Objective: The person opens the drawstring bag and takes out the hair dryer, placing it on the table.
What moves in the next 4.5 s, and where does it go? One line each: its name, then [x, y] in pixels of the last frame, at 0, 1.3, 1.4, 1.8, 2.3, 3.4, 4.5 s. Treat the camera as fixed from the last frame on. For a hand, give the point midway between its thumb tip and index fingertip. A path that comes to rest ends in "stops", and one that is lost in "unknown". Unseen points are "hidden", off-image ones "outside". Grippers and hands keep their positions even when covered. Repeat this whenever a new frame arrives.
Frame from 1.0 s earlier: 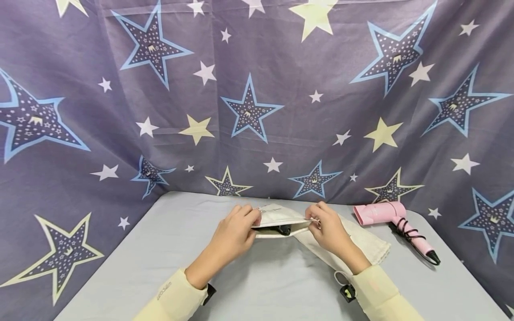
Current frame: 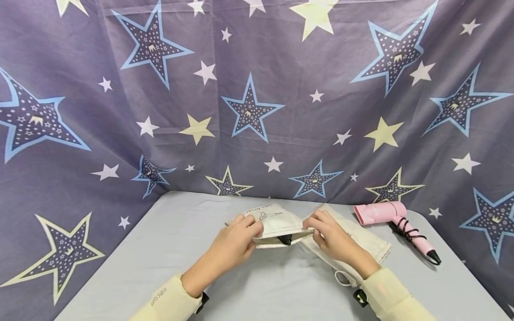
cream drawstring bag: [275, 224] [271, 239] [271, 240] [272, 239] [274, 242] [269, 240] [266, 240]
dark green hair dryer: [284, 238] [297, 271] [297, 271] [298, 271] [298, 271] [292, 256] hidden
left hand: [248, 238] [263, 276] [263, 277] [267, 274] [254, 245] [232, 226] [232, 222]
right hand: [303, 228] [307, 251] [307, 252] [307, 257] [304, 267] [282, 253] [279, 253]

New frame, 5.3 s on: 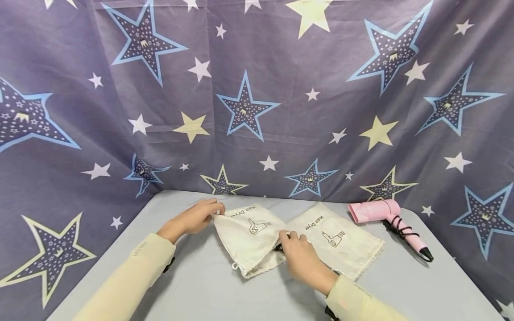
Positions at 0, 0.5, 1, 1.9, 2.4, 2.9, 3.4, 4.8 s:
dark green hair dryer: [279, 246] [277, 246] [277, 244] [274, 247] [274, 246] [268, 247] stops
left hand: [209, 215] [213, 220] [207, 217] [210, 220] [215, 218] [206, 216] [210, 223] [251, 213]

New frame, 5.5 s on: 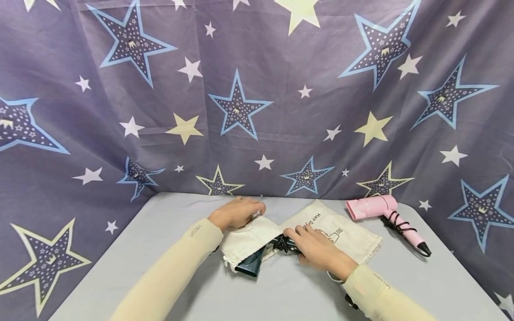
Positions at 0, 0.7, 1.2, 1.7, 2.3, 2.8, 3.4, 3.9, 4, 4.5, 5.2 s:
cream drawstring bag: [247, 237] [245, 237] [244, 238] [234, 238] [234, 241] [232, 242] [228, 240] [224, 238] [224, 238] [224, 238] [224, 233]
left hand: [251, 214] [250, 214] [249, 212] [237, 211] [246, 218] [242, 216] [235, 213] [237, 218] [237, 221] [235, 251] [222, 265]

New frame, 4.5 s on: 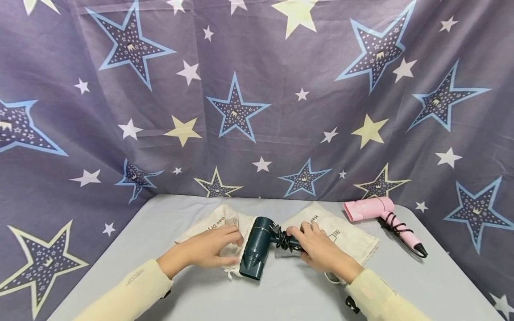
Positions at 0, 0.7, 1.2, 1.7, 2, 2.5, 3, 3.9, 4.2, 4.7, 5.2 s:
cream drawstring bag: [220, 230] [221, 234] [220, 237] stops
dark green hair dryer: [264, 241] [267, 243] [272, 247] [274, 230] [272, 220] [266, 209] [262, 202] [258, 202] stops
left hand: [233, 252] [220, 267] [207, 272] [203, 274] [202, 273] [198, 273] [194, 274] stops
right hand: [288, 241] [293, 244] [299, 247] [301, 235] [297, 228] [287, 219] [277, 212] [267, 213] [267, 215] [262, 215] [261, 218]

